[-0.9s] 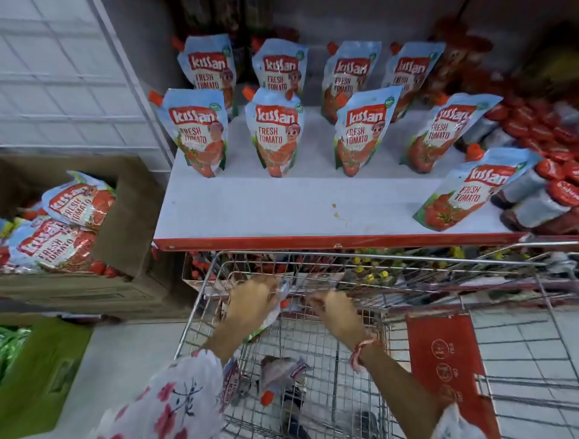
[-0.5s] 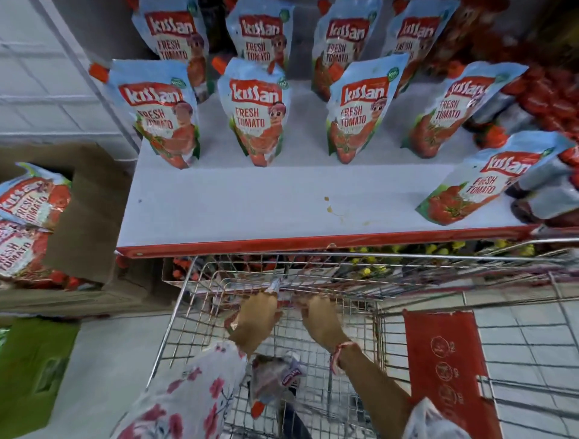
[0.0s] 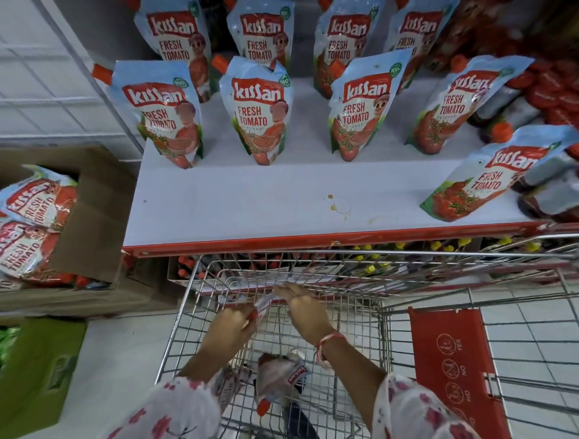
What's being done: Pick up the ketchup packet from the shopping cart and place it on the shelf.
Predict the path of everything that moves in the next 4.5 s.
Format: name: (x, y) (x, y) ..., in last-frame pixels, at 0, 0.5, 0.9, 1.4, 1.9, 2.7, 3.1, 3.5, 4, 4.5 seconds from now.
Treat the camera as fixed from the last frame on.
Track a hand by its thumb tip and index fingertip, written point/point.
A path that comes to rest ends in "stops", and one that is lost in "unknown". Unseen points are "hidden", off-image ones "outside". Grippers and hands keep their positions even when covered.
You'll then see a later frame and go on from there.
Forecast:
Kissan tomato ketchup pouch: (262, 306) (268, 318) (298, 261) (387, 173) (387, 178) (397, 172) stops
Kissan tomato ketchup pouch: (279, 378) (279, 378) (279, 378) (279, 378) (279, 378) (279, 378) (283, 386) (278, 389) (277, 385) (263, 305)
left hand: (258, 315)/(256, 310) (247, 308)/(253, 297) (257, 246)/(266, 231) (352, 127)/(352, 113) (363, 143)/(362, 131) (309, 262)/(309, 248) (288, 402)/(279, 387) (261, 385)/(261, 377) (247, 374)/(252, 357) (217, 265)/(228, 247)
right hand: (300, 309)/(275, 281) (292, 300)/(292, 296) (330, 234)/(332, 223) (440, 106)/(445, 93) (432, 136)/(436, 130) (350, 250)/(348, 231) (311, 387)/(295, 368) (301, 380)/(293, 371) (303, 354)/(291, 350) (320, 233)/(308, 225)

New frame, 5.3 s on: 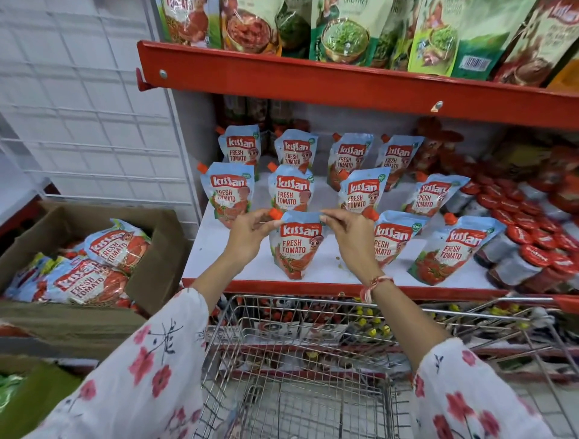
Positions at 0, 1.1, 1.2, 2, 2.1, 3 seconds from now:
Kissan tomato ketchup pouch: (297, 243) (289, 253) stops
Kissan tomato ketchup pouch: (231, 425) (230, 436) (229, 436) (242, 435) (240, 425) (213, 239)
left hand: (279, 222)/(281, 218) outside/(217, 421) outside/(211, 423) (225, 427)/(225, 416) (223, 413)/(224, 401) (193, 203)/(191, 205)
right hand: (325, 216)/(323, 212) (253, 418)/(232, 393) (246, 414)/(226, 389) (264, 405)/(261, 401) (265, 398)/(261, 393) (238, 203)/(242, 197)

